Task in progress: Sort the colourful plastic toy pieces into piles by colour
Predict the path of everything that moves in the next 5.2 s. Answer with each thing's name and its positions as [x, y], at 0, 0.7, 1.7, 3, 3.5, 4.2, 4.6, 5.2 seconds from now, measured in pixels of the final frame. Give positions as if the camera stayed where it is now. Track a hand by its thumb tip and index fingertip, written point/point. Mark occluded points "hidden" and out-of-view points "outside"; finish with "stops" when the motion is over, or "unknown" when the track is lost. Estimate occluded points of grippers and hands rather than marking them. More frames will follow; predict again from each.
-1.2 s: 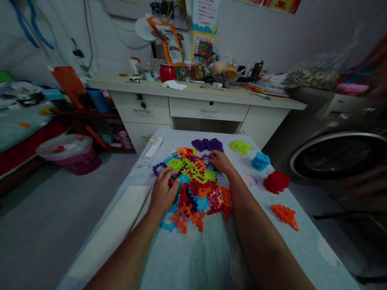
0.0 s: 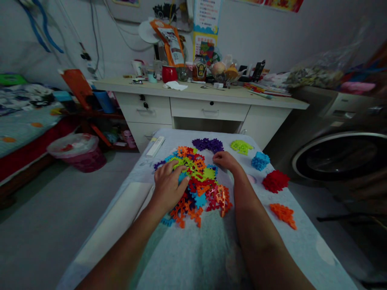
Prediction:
light blue plastic piece: [212, 167] [212, 166] [214, 164] [224, 164] [259, 152] [263, 156] stops
lime green square piece: [209, 173] [209, 173] [209, 173] [209, 173] [209, 173] [209, 173] [220, 177] [231, 168]
left hand: [186, 176]/[187, 170] [192, 149]/[189, 147] [199, 154]/[194, 152] [186, 178]/[186, 172] [178, 185]/[177, 178] [178, 184]/[177, 178] [179, 185]/[179, 177] [178, 182]/[178, 177]
right hand: [215, 162]/[213, 162] [212, 166]/[213, 164] [216, 162]/[213, 162] [228, 167]/[227, 162] [257, 156]/[264, 154] [242, 163]/[243, 160] [218, 180]/[218, 169] [233, 165]/[232, 167]

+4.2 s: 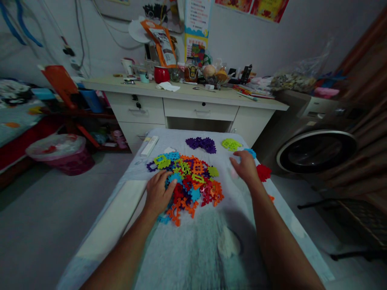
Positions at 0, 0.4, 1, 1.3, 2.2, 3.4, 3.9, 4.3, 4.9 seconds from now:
lime green square piece: [213, 172] [212, 171] [222, 163] [224, 148] [229, 145] [229, 145] hidden hidden hidden
red square frame piece: hidden hidden hidden hidden hidden [210, 160] [225, 166] [232, 176] [236, 177]
right hand: [231, 159]/[232, 156] [210, 175]/[210, 165] [224, 161]/[223, 163] [225, 148]/[229, 147] [219, 154]/[221, 152] [212, 158]/[213, 157] [231, 166]/[228, 163] [232, 176]/[230, 171] [230, 177]/[228, 170]

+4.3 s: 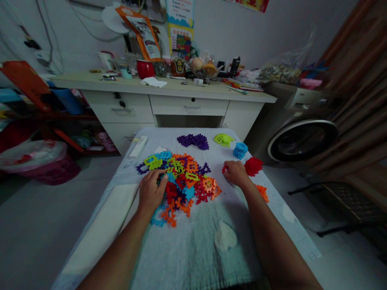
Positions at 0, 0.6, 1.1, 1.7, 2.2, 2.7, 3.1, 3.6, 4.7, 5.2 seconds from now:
red square frame piece: [226, 171] [230, 171] [234, 171] stops
purple triangle piece: [205, 168] [205, 168] [205, 170] [204, 149] [194, 146] [198, 146] [198, 146] hidden hidden hidden
orange square piece: hidden hidden hidden [192, 166] [192, 166] [194, 164] [201, 166] [237, 186] [263, 192] [263, 192]
left hand: [166, 176]/[166, 173] [166, 176]/[166, 173] [166, 176]/[166, 173] [167, 175]/[167, 173] [170, 177]/[170, 171] [174, 179]/[173, 171] [171, 177]/[171, 171] stops
right hand: [226, 171]/[224, 165] [224, 172]/[222, 165] [211, 174]/[206, 168] [205, 152]/[203, 151] [197, 149]/[195, 146] [196, 167]/[196, 164] [203, 164]/[207, 162] [240, 181]/[242, 182] [232, 186]/[230, 182] [218, 190]/[216, 184]

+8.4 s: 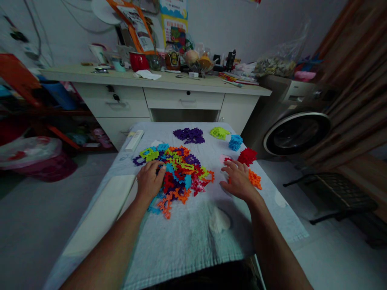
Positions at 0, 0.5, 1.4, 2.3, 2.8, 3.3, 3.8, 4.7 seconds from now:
orange plastic piece: [210, 176] [210, 179] [234, 177] stops
lime green frame piece: [204, 173] [204, 173] [204, 173] [203, 174] [208, 171] [211, 140] [216, 133] [218, 134]
right hand: [223, 182]/[221, 170] [212, 183]/[208, 173] [236, 180]/[236, 173] [210, 177]/[201, 167] [210, 176]/[208, 165] [213, 146]/[212, 143] [218, 138]/[216, 135] [196, 158]/[193, 154]

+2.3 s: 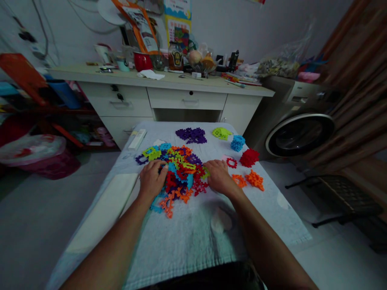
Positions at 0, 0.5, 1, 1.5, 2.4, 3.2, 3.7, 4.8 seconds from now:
lime green frame piece: [205, 174] [210, 171] [213, 140] [218, 133] stops
purple plastic piece: hidden [194, 160] [194, 160] [194, 160] [195, 157] [197, 137] [192, 139] [191, 139]
orange gear piece: hidden hidden hidden hidden hidden [186, 151] [186, 151] [199, 148]
right hand: [212, 177]/[203, 166] [212, 176]/[210, 165] [215, 146]/[214, 143] [220, 138]/[218, 135] [198, 157]/[195, 153] [199, 133]/[202, 132] [195, 138]/[196, 137] [205, 147]/[200, 144]

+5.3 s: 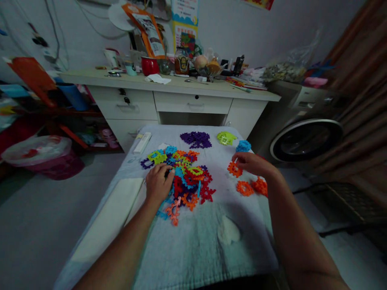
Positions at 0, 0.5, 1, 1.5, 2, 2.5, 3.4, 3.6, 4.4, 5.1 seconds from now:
orange gear piece: [235, 169] [252, 189] [245, 188] [250, 191] [255, 195] hidden hidden hidden hidden hidden
red square grid piece: hidden hidden hidden [206, 178] [206, 175] [230, 163] [233, 168] [235, 167] [239, 167] hidden
red ring piece: hidden hidden hidden hidden hidden [208, 172] [208, 172] [208, 172] [208, 171] [237, 163]
right hand: [239, 166]/[233, 164] [257, 185]/[249, 185] [246, 186]/[242, 187] [219, 182]/[213, 178] [213, 175]/[208, 173] [236, 163]/[234, 161] [232, 169]/[229, 168] [236, 169]/[233, 168] [211, 174]/[212, 169] [237, 165]/[242, 165]

